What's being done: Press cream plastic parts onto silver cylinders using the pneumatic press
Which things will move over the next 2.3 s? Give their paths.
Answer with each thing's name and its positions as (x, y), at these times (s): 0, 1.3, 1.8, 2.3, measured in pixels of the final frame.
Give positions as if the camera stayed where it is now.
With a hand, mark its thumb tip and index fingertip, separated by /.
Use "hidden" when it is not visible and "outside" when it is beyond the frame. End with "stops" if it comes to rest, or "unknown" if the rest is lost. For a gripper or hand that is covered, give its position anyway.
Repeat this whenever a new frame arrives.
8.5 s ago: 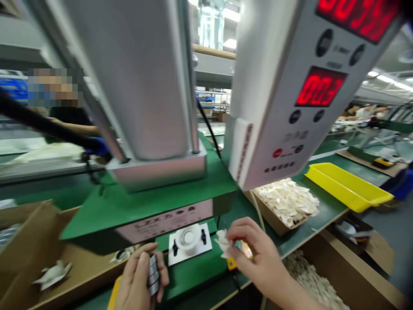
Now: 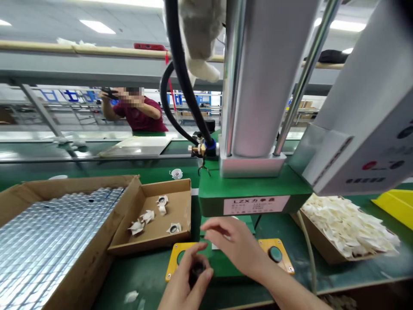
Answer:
silver cylinder: (197, 273) hidden hidden (198, 250)
right hand: (209, 232)/(202, 232) (332, 208)/(320, 198) (331, 210)/(320, 198) (247, 232)/(239, 222)

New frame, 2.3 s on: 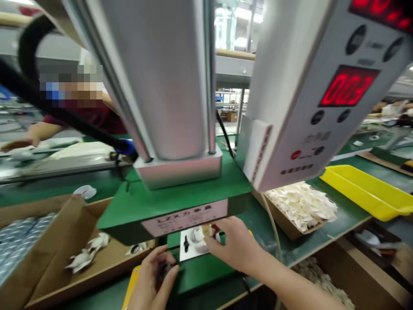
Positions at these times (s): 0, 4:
left hand: (174, 263)/(166, 248) (171, 247)/(169, 235)

